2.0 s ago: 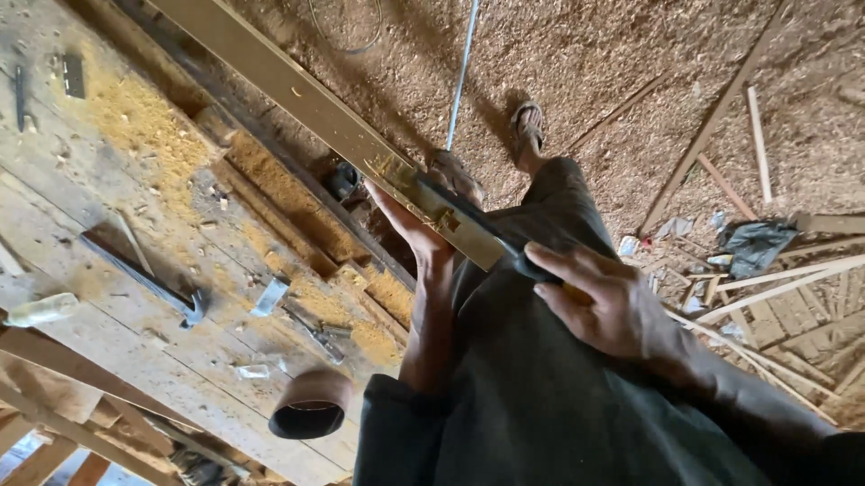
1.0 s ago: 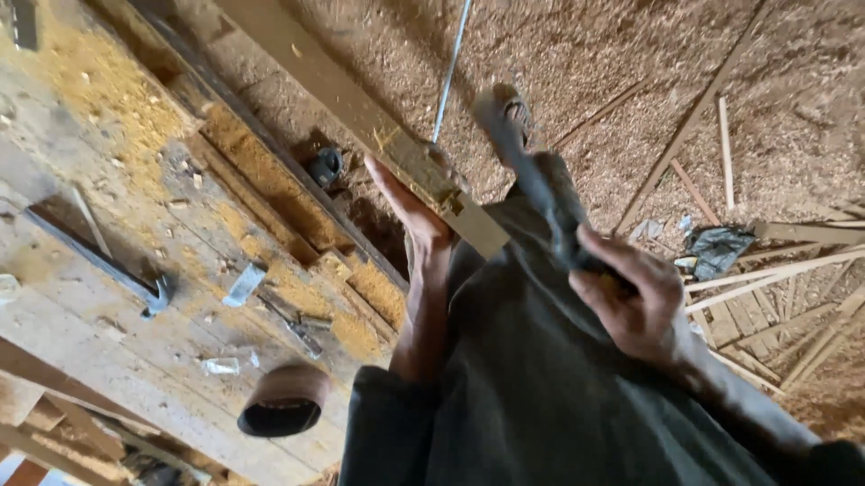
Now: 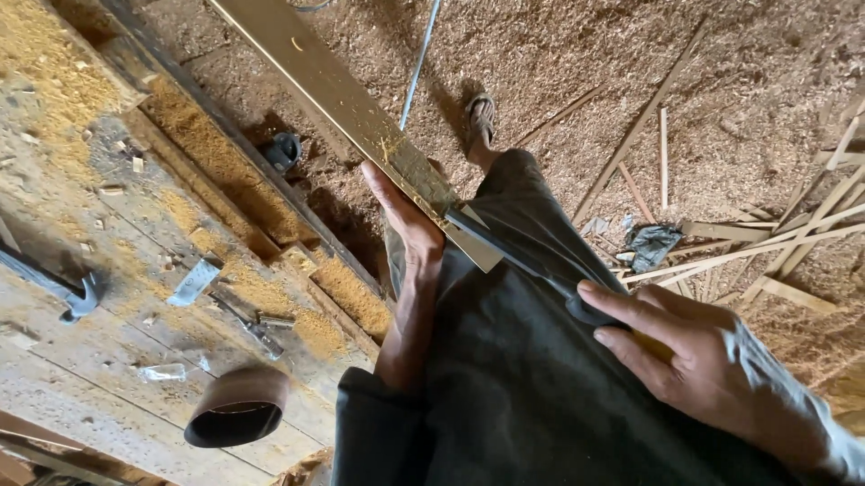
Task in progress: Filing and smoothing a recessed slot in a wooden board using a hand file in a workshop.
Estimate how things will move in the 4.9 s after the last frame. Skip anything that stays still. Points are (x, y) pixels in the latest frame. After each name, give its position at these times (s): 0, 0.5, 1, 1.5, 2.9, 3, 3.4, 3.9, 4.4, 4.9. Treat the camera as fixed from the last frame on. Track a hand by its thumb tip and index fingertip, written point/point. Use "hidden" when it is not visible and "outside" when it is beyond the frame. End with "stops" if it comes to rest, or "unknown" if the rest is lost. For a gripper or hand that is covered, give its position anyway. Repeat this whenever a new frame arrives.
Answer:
hand file with black and yellow handle: (557, 285) (511, 258) (542, 281) (521, 254) (528, 257) (522, 253) (512, 230) (513, 227) (498, 219) (573, 299)
wooden board frame with recessed slots: (346, 108) (360, 104) (353, 113) (365, 106) (345, 82) (348, 81) (348, 66) (336, 68) (334, 60) (311, 83)
left hand: (372, 199)/(368, 164) (384, 164)/(401, 147) (377, 174)/(413, 157) (433, 176)/(392, 142) (418, 160)/(422, 147) (431, 162)/(423, 144) (412, 161)/(428, 149) (385, 160)/(434, 161) (388, 153)/(439, 152) (358, 168)/(415, 164)
right hand: (602, 343)/(588, 281) (539, 305)/(533, 260) (571, 327)/(568, 282) (549, 303)/(542, 260) (545, 298)/(534, 252) (543, 301)/(535, 256) (534, 280)/(524, 232) (532, 279)/(524, 229) (526, 278)/(519, 228) (616, 327)/(582, 280)

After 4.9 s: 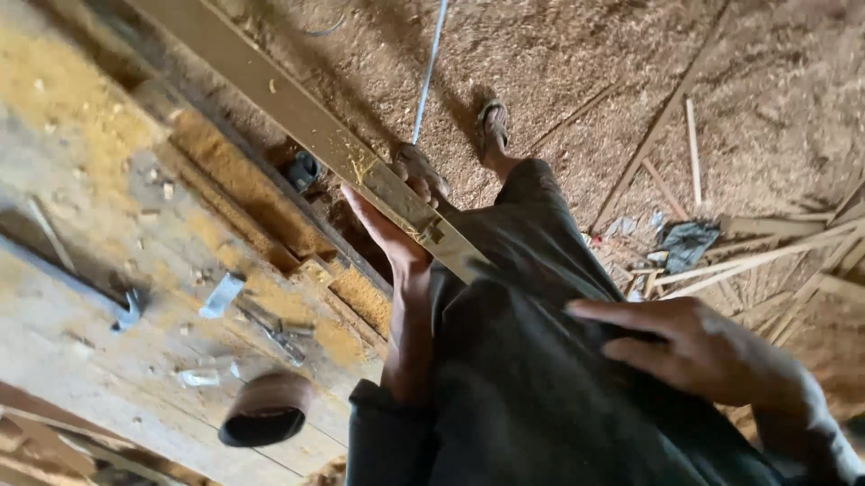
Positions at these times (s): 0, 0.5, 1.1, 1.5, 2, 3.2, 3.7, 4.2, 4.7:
hand file with black and yellow handle: (557, 311) (520, 205) (490, 156) (464, 47) outside outside outside outside outside
wooden board frame with recessed slots: (297, 113) (254, 199) (180, 205) (151, 66) (136, 90) (92, 113) (99, 113) (79, 100) (131, 122)
left hand: (345, 188)/(398, 182) (343, 322)/(298, 264) (266, 287)/(259, 285) (346, 204)/(343, 215) (287, 267)/(275, 284) (5, 9)/(53, 86) (30, 26)/(69, 97) (13, 7)/(57, 83) outside/(57, 68)
right hand: (600, 340)/(567, 292) (526, 223)/(512, 188) (510, 178)/(489, 144) (484, 71)/(445, 40) outside outside outside outside outside

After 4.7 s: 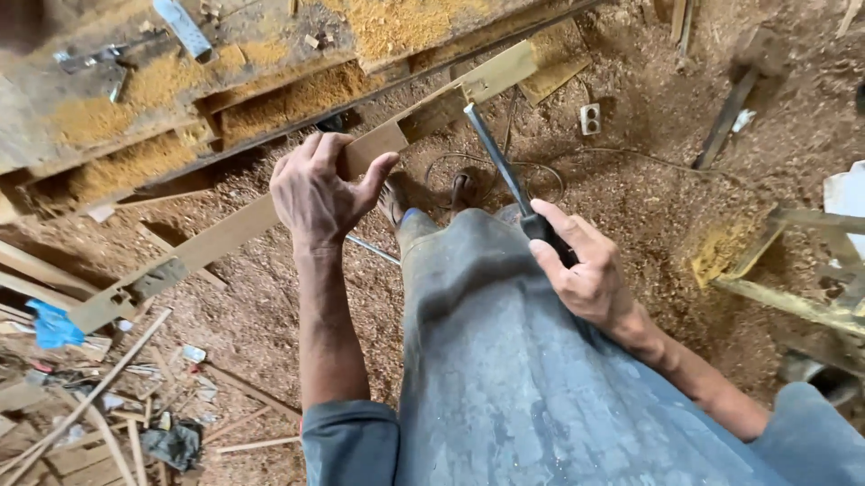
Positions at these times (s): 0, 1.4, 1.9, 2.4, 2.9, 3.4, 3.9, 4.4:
hand file with black and yellow handle: (528, 213) (345, 309) (192, 357) (137, 355) (146, 271) (265, 174) (230, 173) (208, 179)
wooden board frame with recessed slots: (304, 192) (307, 195) (220, 205) (207, 179) (152, 183) (237, 173) (294, 144) hidden
left hand: (392, 160)/(352, 149) (59, 279)/(73, 271) (53, 258)/(25, 242) (51, 229)/(34, 218) (129, 230)/(100, 234) (56, 281)/(93, 239) (106, 266)/(129, 245) unknown
right hand: (539, 244)/(536, 203) (367, 337)/(339, 292) (204, 374)/(191, 339) (128, 375)/(132, 322) (154, 334)/(154, 255) (308, 179)/(272, 155) (275, 165)/(230, 145) (252, 167)/(207, 153)

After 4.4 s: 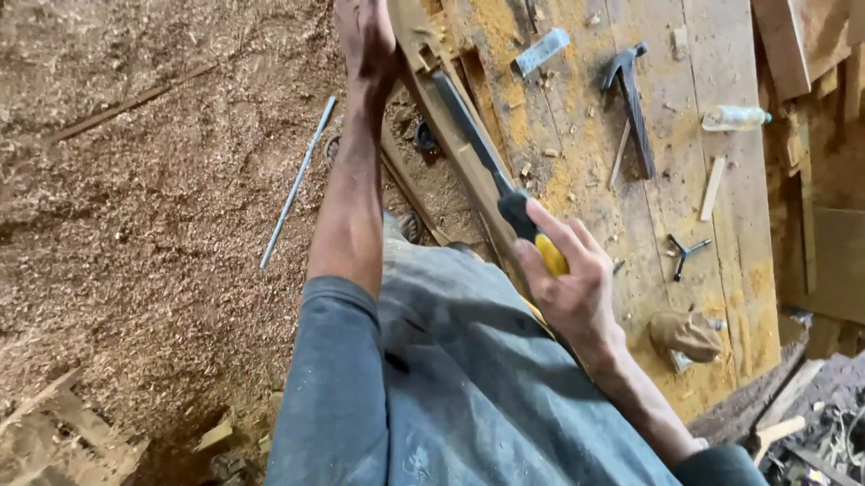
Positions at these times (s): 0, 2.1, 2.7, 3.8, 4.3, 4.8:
hand file with black and yellow handle: (508, 196) (499, 196) (508, 196) (528, 216) (512, 213) (507, 200)
right hand: (526, 249)/(540, 208) (515, 252)/(529, 215) (522, 249)/(536, 212) (538, 274)/(556, 235) (527, 265)/(543, 223) (511, 253)/(530, 219)

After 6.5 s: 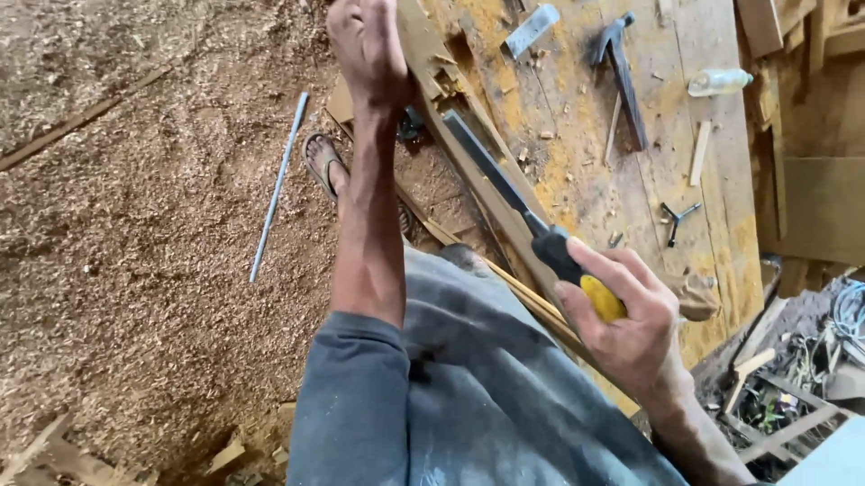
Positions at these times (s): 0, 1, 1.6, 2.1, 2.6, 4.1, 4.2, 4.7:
hand file with black and yellow handle: (541, 231) (555, 230) (540, 212) (695, 263) (512, 383) (257, 111) (254, 110) (247, 118)
wooden board frame with recessed slots: (516, 227) (528, 225) (520, 220) (578, 215) (492, 258) (449, 283) (451, 293) (454, 312)
left hand: (375, 4)/(390, 25) outside (388, 10)/(387, 24) outside (458, 110)/(438, 65) (405, 213)/(381, 212) (397, 213)/(381, 212) (409, 232)/(369, 229)
right hand: (564, 293)/(578, 250) (576, 285)/(590, 252) (567, 267)/(577, 236) (648, 278)/(660, 261) (536, 396)/(537, 377) (189, 25)/(237, 112) (200, 29)/(244, 116) (173, 26)/(219, 119)

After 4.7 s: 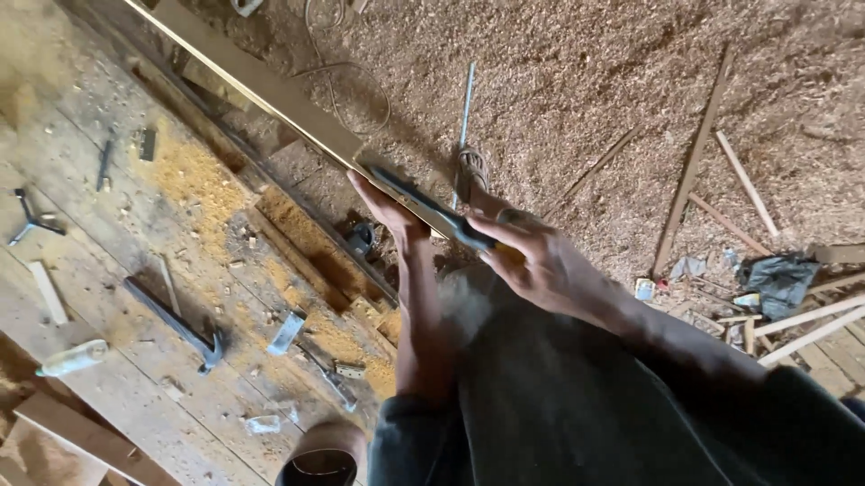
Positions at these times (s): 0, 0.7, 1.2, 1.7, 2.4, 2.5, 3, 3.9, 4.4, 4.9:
hand file with black and yellow handle: (457, 225) (443, 217) (440, 225) (428, 222) (437, 254) (412, 233) (432, 255) (464, 264) (457, 255) (400, 152)
wooden board frame with recessed slots: (284, 101) (298, 115) (285, 116) (290, 122) (291, 135) (281, 130) (271, 135) (289, 140) (302, 142) (265, 173)
left hand: (345, 167)/(377, 159) (346, 165)/(378, 159) (339, 179)/(373, 173) (337, 186)/(372, 182) (336, 188)/(364, 168) (330, 187)/(362, 167) (322, 189)/(358, 174) (367, 201)/(353, 183) (346, 189)/(355, 169) (315, 211)/(294, 209)
right hand: (492, 259)/(469, 222) (472, 249)/(450, 217) (473, 261)/(452, 230) (464, 264)/(440, 227) (457, 280)/(431, 237) (450, 277)/(425, 236) (469, 293)/(439, 248) (496, 310)/(481, 261) (483, 290)/(465, 246) (420, 173)/(403, 140)

